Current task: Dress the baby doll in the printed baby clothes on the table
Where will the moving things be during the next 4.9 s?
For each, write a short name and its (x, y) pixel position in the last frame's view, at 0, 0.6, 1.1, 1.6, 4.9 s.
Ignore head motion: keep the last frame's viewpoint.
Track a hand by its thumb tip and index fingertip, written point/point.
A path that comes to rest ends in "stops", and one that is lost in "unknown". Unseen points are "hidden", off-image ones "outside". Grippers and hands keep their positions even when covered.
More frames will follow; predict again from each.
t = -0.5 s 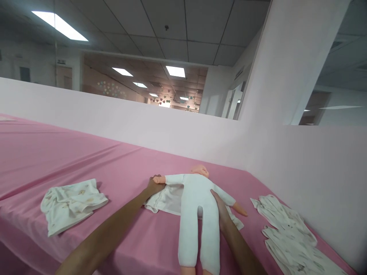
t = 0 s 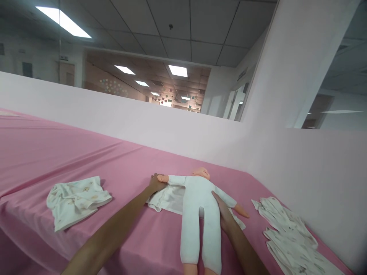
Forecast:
left hand: (167, 182)/(166, 180) (166, 171)/(167, 169) (167, 167)/(170, 166) (184, 191)/(189, 186) (240, 201)/(233, 199)
right hand: (213, 190)/(205, 194) (206, 187)/(207, 182) (174, 178)/(177, 172) unknown

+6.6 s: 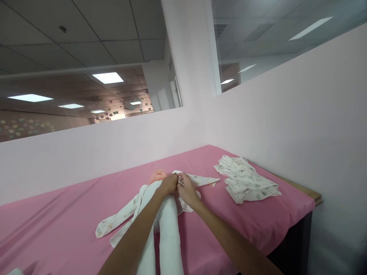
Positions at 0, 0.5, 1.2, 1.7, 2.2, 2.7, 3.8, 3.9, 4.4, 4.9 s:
baby doll with white cloth body: (157, 206) (156, 214) stops
printed long-sleeved baby shirt: (179, 196) (175, 192) (167, 196) (162, 205) (155, 202) (158, 203) stops
left hand: (176, 185)/(179, 185) (149, 191)/(147, 188) (141, 199)/(139, 194) (150, 186)/(145, 189) (151, 185)/(145, 190) (151, 181)/(153, 184) (155, 180)/(157, 181) stops
right hand: (180, 184)/(176, 176) (169, 216)/(162, 197) (163, 212)/(156, 207) (172, 191)/(176, 192) (160, 176)/(161, 179) (164, 174)/(164, 179) (159, 176)/(158, 181) (159, 176)/(158, 180) (156, 180)/(152, 183) (160, 183)/(155, 183)

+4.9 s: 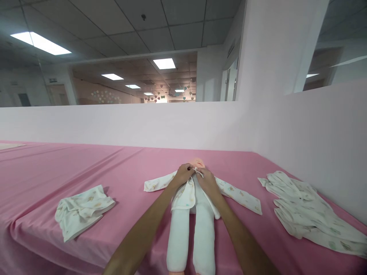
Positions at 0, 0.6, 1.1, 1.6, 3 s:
left hand: (194, 170)/(195, 171) (184, 178)/(186, 178) (189, 174)/(191, 179) (189, 176)/(192, 178) (191, 174)/(189, 182)
right hand: (199, 173)/(194, 171) (204, 183)/(202, 184) (201, 175)/(200, 176) (200, 175)/(199, 178) (194, 178)/(188, 177)

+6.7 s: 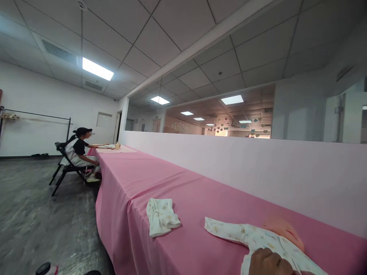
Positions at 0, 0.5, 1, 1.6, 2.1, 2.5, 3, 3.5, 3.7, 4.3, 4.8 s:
printed long-sleeved baby shirt: (275, 246) (278, 252) (282, 258) (289, 271) (289, 271) (289, 270) (282, 259) (280, 257) (284, 256) stops

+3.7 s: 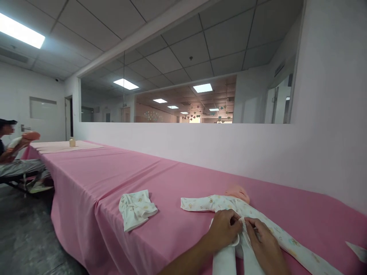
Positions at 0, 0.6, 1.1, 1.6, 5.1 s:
right hand: (246, 221)/(243, 222) (246, 221)/(243, 222) (246, 222)/(244, 223) (246, 224)/(242, 222) (257, 211)/(256, 212)

